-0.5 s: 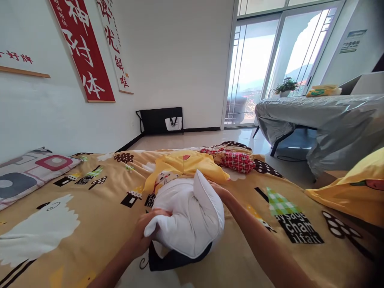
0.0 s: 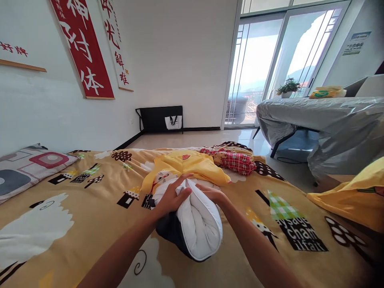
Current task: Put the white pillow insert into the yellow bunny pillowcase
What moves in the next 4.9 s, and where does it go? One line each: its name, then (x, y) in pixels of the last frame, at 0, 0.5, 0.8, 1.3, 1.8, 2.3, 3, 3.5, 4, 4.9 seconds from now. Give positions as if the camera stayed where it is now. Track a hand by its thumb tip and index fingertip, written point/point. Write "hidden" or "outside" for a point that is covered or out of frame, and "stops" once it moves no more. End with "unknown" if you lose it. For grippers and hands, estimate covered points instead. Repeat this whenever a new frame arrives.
yellow bunny pillowcase: (183, 167) (183, 167) (183, 167) (183, 167) (183, 167) (183, 167) (183, 167) (184, 181) (188, 187) (180, 181)
white pillow insert: (189, 218) (203, 209) (223, 235) (237, 246) (230, 244) (208, 231) (199, 215) (200, 221) (205, 218) (221, 190)
left hand: (190, 188)/(191, 183) (207, 179)/(203, 187) (241, 197)/(236, 201) (248, 211)/(240, 217) (254, 209)/(249, 219) (206, 191)/(208, 195) unknown

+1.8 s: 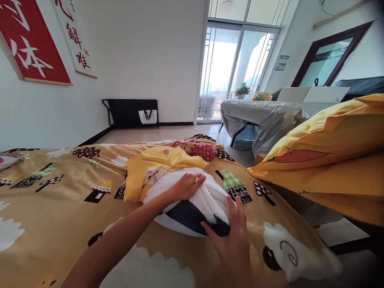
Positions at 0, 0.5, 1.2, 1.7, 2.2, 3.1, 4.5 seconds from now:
yellow bunny pillowcase: (159, 163) (159, 163) (159, 163) (157, 161) (159, 163) (149, 155) (147, 170)
white pillow insert: (189, 203) (175, 201) (169, 191) (171, 197) (174, 194) (186, 169) (176, 191)
left hand: (206, 176)/(203, 185) (173, 170)/(176, 174) unknown
right hand: (206, 212)/(231, 192) (183, 197)/(183, 179) (164, 179)/(169, 172) unknown

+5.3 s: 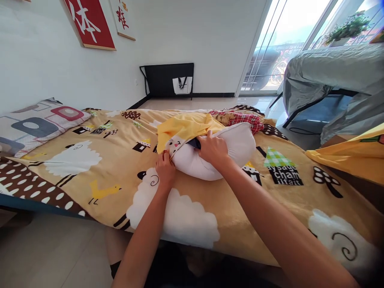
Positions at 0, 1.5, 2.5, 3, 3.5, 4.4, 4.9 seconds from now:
yellow bunny pillowcase: (185, 130) (186, 131) (181, 120) (177, 120) (174, 119) (178, 104) (210, 105)
white pillow insert: (213, 154) (220, 149) (196, 164) (185, 165) (180, 161) (184, 160) (171, 157)
left hand: (168, 161)/(169, 154) (180, 162)/(182, 160) (193, 140)/(194, 137) (174, 139)/(174, 140) (166, 143)/(169, 144) (173, 113)/(180, 111) (154, 128)/(156, 129)
right hand: (197, 147)/(199, 140) (193, 157)/(200, 148) (224, 154)/(214, 140) (183, 153)/(187, 155) (172, 146)/(171, 148) (206, 138)/(222, 128) (170, 148)/(173, 133)

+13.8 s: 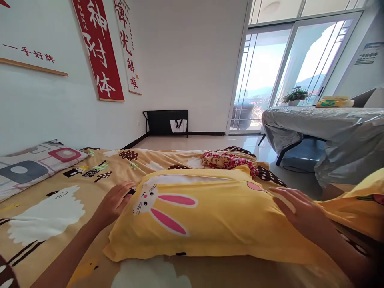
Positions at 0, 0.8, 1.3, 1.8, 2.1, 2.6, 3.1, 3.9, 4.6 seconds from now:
yellow bunny pillowcase: (207, 214) (205, 227) (214, 244) (208, 232) (205, 244) (211, 204) (203, 207) (202, 211) (202, 221)
white pillow insert: (195, 180) (191, 186) (183, 195) (195, 178) (197, 201) (196, 169) (196, 161) hidden hidden
left hand: (133, 198)/(136, 188) (146, 183)/(134, 193) (160, 195)/(141, 207) (155, 178)/(138, 191) (150, 197)/(150, 196) (147, 158)/(147, 161) (145, 160)/(144, 163) (137, 210)/(140, 214) (92, 175)/(104, 170)

